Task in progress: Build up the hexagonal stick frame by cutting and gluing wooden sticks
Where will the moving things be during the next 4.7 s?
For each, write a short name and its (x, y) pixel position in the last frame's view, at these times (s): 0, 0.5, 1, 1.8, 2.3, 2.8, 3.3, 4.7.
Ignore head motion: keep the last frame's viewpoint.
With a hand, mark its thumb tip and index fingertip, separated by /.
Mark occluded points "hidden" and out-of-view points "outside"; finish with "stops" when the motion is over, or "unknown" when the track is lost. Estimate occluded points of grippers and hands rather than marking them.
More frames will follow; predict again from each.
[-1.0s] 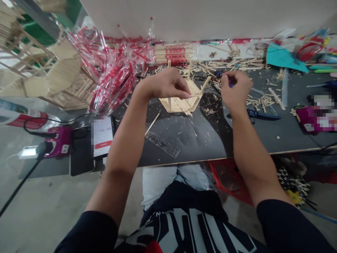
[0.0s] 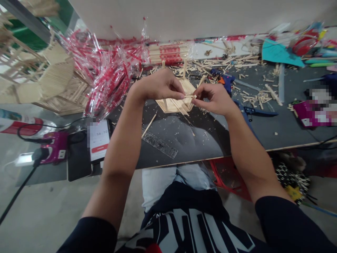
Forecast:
short wooden stick: (188, 97) (188, 97) (183, 96) (176, 97) (176, 97) (176, 97) (176, 97) (187, 97)
left hand: (184, 100)/(181, 99) (184, 100)/(182, 99) (180, 92)/(177, 94) (166, 96)/(165, 97) (164, 95)/(165, 95) (166, 95)/(165, 96) (167, 96)/(165, 97) (185, 100)/(182, 103)
right hand: (189, 104)/(195, 100) (189, 104)/(195, 100) (189, 104)/(192, 97) (182, 99)/(181, 100) (182, 99)/(181, 100) (182, 99)/(182, 100) (182, 99)/(182, 101) (193, 101)/(193, 100)

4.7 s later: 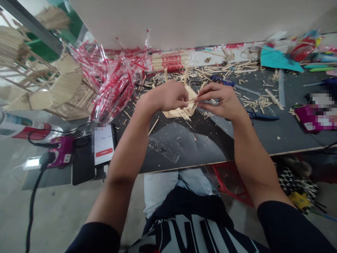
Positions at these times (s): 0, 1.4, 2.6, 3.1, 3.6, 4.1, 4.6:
short wooden stick: (189, 102) (182, 102) stops
left hand: (187, 105)/(184, 108) (177, 93)/(174, 98) (150, 87)/(149, 88) (166, 100)/(162, 102) (166, 105)/(164, 105) stops
right hand: (195, 106)/(194, 105) (193, 100)/(198, 102) (201, 88)/(202, 76) (199, 88)/(204, 95) (199, 89)/(198, 93) (197, 90)/(197, 95) (196, 92)/(197, 95)

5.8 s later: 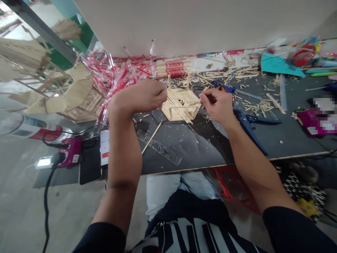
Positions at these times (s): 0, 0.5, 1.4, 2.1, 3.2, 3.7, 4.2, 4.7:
left hand: (163, 98)/(161, 107) (170, 112)/(169, 108) (167, 106)/(169, 108) (168, 77)/(170, 78) (172, 88)/(175, 78) (161, 66)/(170, 66) (172, 95)/(176, 96) (177, 97)/(181, 100)
right hand: (199, 96)/(200, 100) (196, 103)/(194, 103) (189, 110)/(190, 110) (199, 98)/(195, 103) (193, 106)/(195, 109) (199, 99)/(196, 106) (192, 110)/(190, 109) (206, 94)/(206, 98)

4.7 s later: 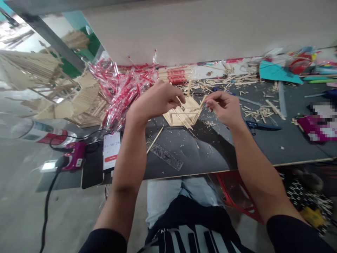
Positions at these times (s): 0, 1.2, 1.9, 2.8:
left hand: (178, 104)/(183, 106) (191, 112)/(190, 115) (187, 113)/(187, 115) (159, 66)/(161, 81)
right hand: (206, 101)/(207, 105) (204, 101)/(205, 95) (197, 106)/(197, 105) (198, 106)/(198, 104)

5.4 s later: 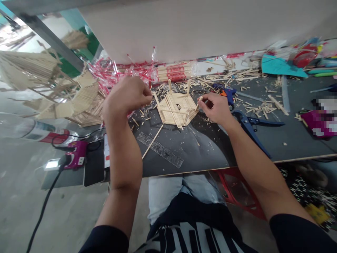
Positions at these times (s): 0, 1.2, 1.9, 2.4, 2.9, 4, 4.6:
long wooden stick: (152, 141) (152, 141) (152, 141) (152, 141) (152, 141) (151, 146) (151, 150)
left hand: (150, 100)/(150, 104) (158, 103)/(155, 108) (157, 100)/(154, 106) unknown
right hand: (197, 103)/(198, 104) (197, 103)/(198, 104) (196, 112)/(201, 112) (193, 115)/(198, 116) (188, 118)/(191, 117) (190, 123)/(192, 114) (238, 140)/(237, 142)

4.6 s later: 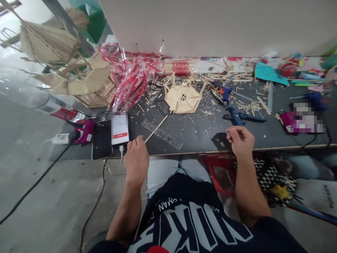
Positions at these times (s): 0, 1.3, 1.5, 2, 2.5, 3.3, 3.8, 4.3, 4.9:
long wooden stick: (155, 131) (146, 127) (144, 129) (193, 132) (228, 88) (218, 92) (218, 108) (218, 111) (219, 112)
clear plastic ruler: (163, 134) (163, 134) (169, 126) (170, 129) (170, 129) (170, 129) (170, 129) (170, 129) (167, 128)
left hand: (141, 144)/(143, 137) (139, 140)/(138, 138) (137, 143)/(134, 140) (189, 142)/(197, 139) (166, 87)/(167, 89) (168, 97)/(170, 96) (158, 98)/(162, 96) (169, 114)/(162, 109) (164, 107)/(159, 104)
right hand: (228, 128)/(227, 130) (206, 140)/(204, 139) (180, 149)/(177, 142) (188, 132)/(183, 126) (226, 79)/(218, 88) (211, 87)/(208, 90) (217, 110)/(209, 108) (219, 117)/(212, 117) (186, 121)/(185, 122)

